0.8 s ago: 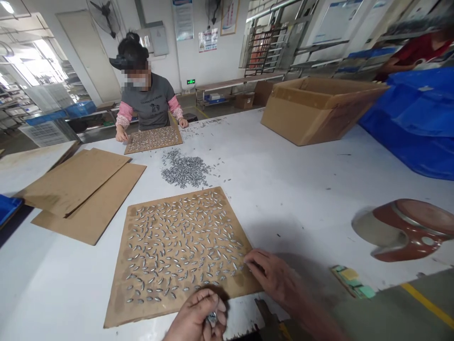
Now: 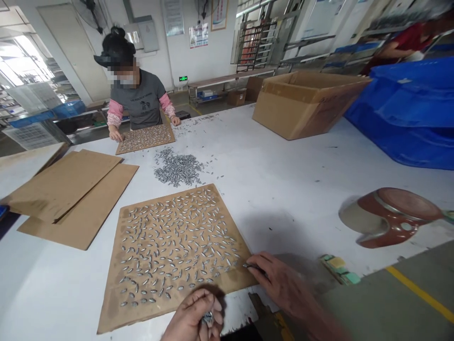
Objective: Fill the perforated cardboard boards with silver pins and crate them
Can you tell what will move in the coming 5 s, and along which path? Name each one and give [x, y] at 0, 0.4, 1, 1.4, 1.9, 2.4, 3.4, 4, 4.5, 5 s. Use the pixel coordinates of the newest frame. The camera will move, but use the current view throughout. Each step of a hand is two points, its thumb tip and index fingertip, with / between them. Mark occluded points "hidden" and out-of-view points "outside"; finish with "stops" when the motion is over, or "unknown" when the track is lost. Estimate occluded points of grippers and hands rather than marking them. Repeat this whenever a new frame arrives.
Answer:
handful of silver pins: [208, 317] [210, 319] [219, 330] [215, 325] [209, 321] [212, 335] [212, 332] [204, 326] [202, 324] [188, 320]
left hand: [211, 294]/[210, 300] [213, 293]/[215, 300] [219, 293]/[227, 305] [222, 299]/[232, 312] [216, 297]/[225, 308] [214, 297]/[223, 303] [214, 302]/[227, 317] [206, 297]/[219, 315] [197, 292]/[211, 302] [182, 292]/[203, 303]

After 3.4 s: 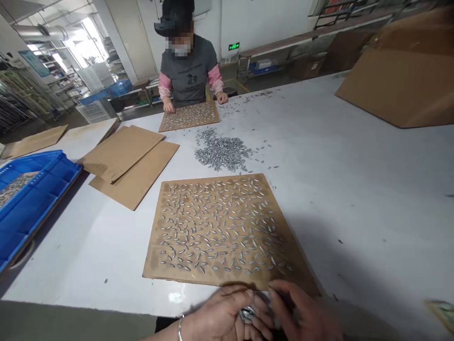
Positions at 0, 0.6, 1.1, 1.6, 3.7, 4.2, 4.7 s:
handful of silver pins: [247, 314] [238, 305] [238, 302] [222, 293] [222, 290] [221, 291] hidden
left hand: [253, 289]/[265, 307] [244, 281]/[254, 301] [235, 273]/[248, 287] [219, 268]/[238, 285] [216, 260]/[234, 271] [219, 275]/[222, 284] [211, 272]/[221, 281]

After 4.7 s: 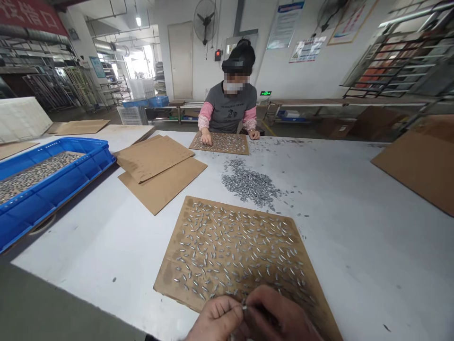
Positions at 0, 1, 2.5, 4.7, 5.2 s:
handful of silver pins: hidden hidden [189, 287] hidden [150, 276]
left hand: [239, 305]/[241, 319] [187, 273]/[191, 273] [196, 282]/[196, 286] [142, 271]/[145, 270] [146, 269]/[154, 276]
right hand: [251, 295]/[252, 307] [223, 234]/[222, 239] [207, 285]/[202, 289] [192, 259]/[191, 270] [186, 249]/[185, 256]

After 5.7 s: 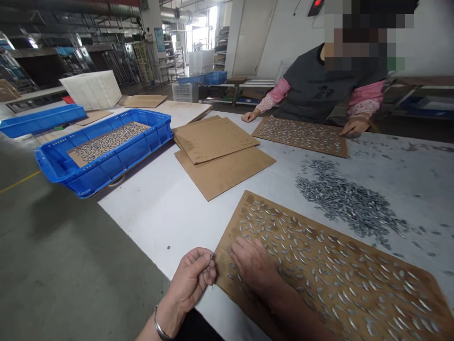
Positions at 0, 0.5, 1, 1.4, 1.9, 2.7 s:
handful of silver pins: [212, 258] [218, 285] [220, 282] [222, 280] [224, 284] hidden
left hand: [211, 255]/[210, 258] [233, 286]/[229, 284] [275, 327]/[264, 338] [223, 274]/[221, 283] [226, 278]/[224, 291] [205, 260]/[204, 262]
right hand: [234, 250]/[233, 260] [256, 281]/[247, 285] unknown

